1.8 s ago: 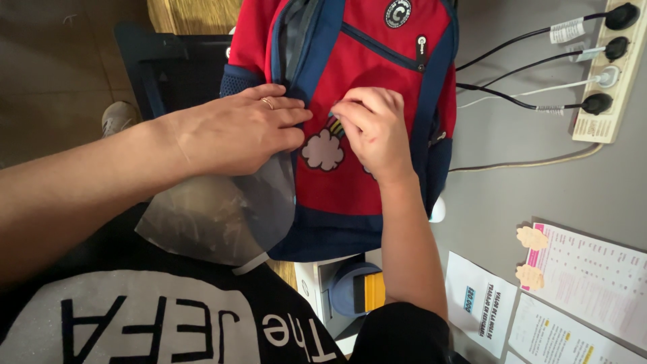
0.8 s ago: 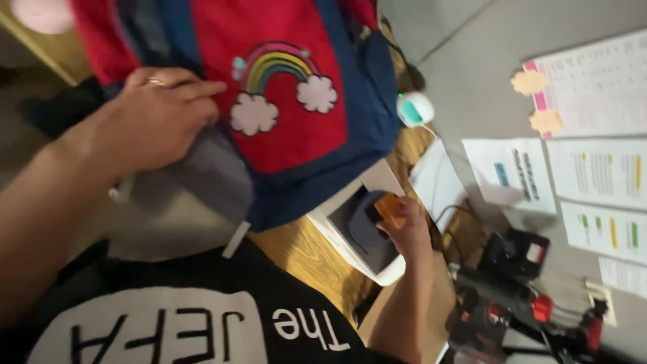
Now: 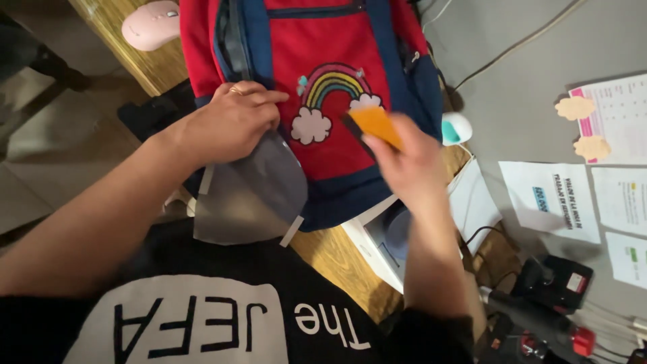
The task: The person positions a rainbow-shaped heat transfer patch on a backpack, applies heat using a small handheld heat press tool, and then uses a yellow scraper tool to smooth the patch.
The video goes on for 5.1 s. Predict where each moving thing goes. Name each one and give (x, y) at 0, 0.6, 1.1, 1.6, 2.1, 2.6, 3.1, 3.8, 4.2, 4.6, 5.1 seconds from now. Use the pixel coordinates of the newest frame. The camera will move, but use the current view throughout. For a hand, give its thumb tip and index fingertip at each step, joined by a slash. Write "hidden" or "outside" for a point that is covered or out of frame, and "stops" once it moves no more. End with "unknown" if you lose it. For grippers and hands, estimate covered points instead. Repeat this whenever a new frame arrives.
yellow scraper with black felt edge: (372, 126) (318, 83) (314, 79) (316, 77) (317, 78) (318, 74) (317, 77) (314, 77) (314, 78) (318, 74) (314, 83)
right hand: (363, 140)/(378, 127) (317, 95)/(324, 80) (316, 94)/(324, 87) (316, 91)/(321, 78) (318, 94)/(325, 86) (321, 88)/(324, 83) (318, 91)/(326, 86) (314, 91)/(320, 86) (316, 91)/(322, 85) (321, 88)/(326, 84) (321, 94)/(322, 87)

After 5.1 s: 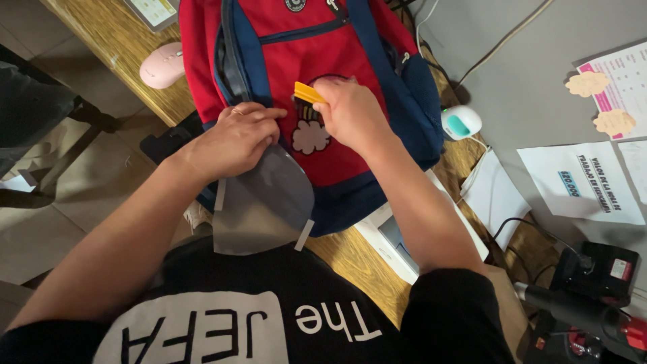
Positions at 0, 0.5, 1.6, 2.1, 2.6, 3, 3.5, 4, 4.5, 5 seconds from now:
yellow scraper with black felt edge: (308, 95) (312, 101) (308, 100) (311, 102) (380, 75) (370, 70) (366, 74) stops
right hand: (316, 104)/(316, 97) (316, 111)/(319, 105) (312, 109)/(314, 104) (314, 113)/(315, 104) (379, 93)/(386, 80) (374, 83)/(377, 76) (371, 88)/(373, 82) (370, 87)/(379, 88) stops

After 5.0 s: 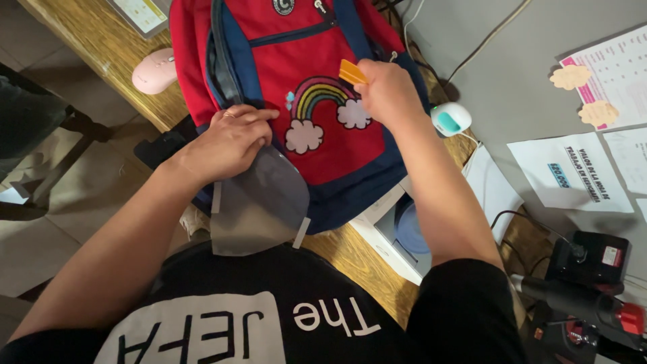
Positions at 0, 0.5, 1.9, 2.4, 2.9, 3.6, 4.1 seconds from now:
yellow scraper with black felt edge: (352, 73) (353, 73) (435, 218) (430, 222) stops
right hand: (360, 85)/(366, 86) (359, 82)/(366, 87) (430, 215)/(449, 210) (436, 167)/(458, 154) (346, 75)/(339, 68) (346, 78)/(344, 76) (347, 79)/(346, 78)

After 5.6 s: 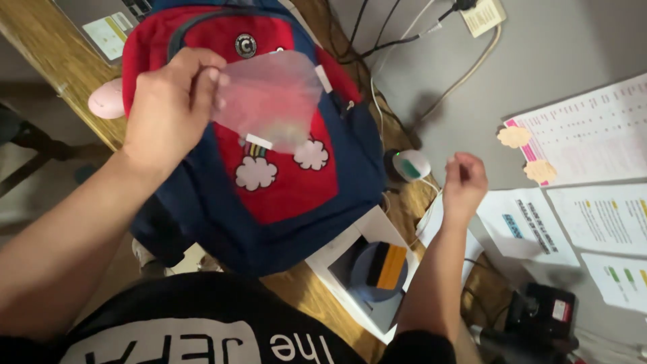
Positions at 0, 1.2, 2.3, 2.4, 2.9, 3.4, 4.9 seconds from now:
translucent transfer film with tape tabs: (271, 99) (271, 147) (281, 138) (280, 138) (265, 140) (272, 143) (269, 142)
white and teal mini heat press: (410, 165) (410, 165) (435, 144) (406, 138) (301, 124) (307, 130) (309, 133)
left hand: (209, 69)/(221, 63) (230, 130)/(236, 110) (252, 124)/(253, 112) (252, 123)/(253, 112) (247, 125)/(246, 117) (244, 124)/(242, 128) (240, 120)/(239, 126)
right hand: (455, 159)/(458, 157) (410, 145)/(420, 140) (432, 151)/(457, 131) (403, 140)/(428, 114) (292, 121)/(303, 95) (297, 128)/(308, 101) (301, 130)/(312, 104)

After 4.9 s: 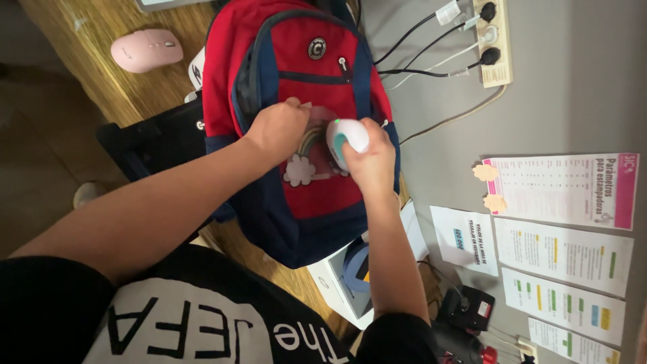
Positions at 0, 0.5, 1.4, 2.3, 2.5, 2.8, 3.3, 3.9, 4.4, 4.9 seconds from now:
translucent transfer film with tape tabs: (314, 145) (314, 144) (320, 143) (319, 143) (319, 143) (319, 144) (311, 144) (303, 150) (298, 152) (298, 152)
white and teal mini heat press: (347, 142) (347, 142) (365, 145) (354, 143) (353, 143) (353, 143) (342, 146) (326, 139) stops
left hand: (290, 117)/(290, 123) (294, 121)/(294, 124) (292, 124)/(293, 126) (288, 120)/(291, 125) (287, 121)/(291, 126) (289, 120)/(291, 126) (302, 119)/(295, 125) (290, 112)/(292, 119) (274, 153)/(277, 141) (275, 152)/(280, 145)
right hand: (345, 140)/(362, 120) (346, 142)/(363, 122) (365, 141)/(386, 124) (353, 141)/(373, 122) (352, 141)/(371, 123) (353, 140)/(372, 123) (341, 146)/(357, 122) (326, 141)/(335, 114) (324, 143)/(333, 116) (323, 145)/(330, 117)

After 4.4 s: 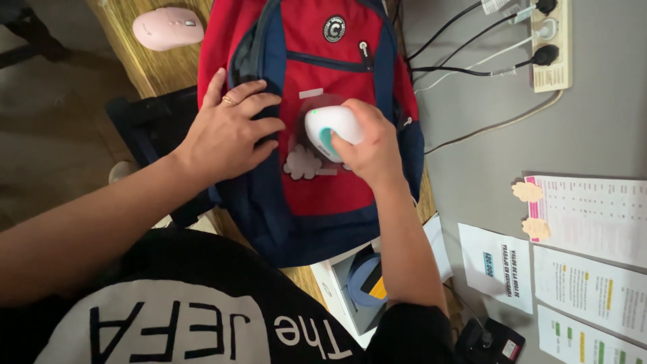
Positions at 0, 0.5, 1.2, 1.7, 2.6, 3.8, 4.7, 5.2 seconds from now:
left hand: (275, 142)/(279, 129) (277, 141)/(282, 134) (281, 155)/(285, 147) (274, 156)/(283, 143) stops
right hand: (331, 135)/(344, 106) (329, 138)/(341, 107) (332, 142)/(337, 110) (329, 141)/(333, 110) (328, 138)/(331, 107) (328, 136)/(332, 104) (341, 128)/(347, 95) (328, 135)/(333, 103)

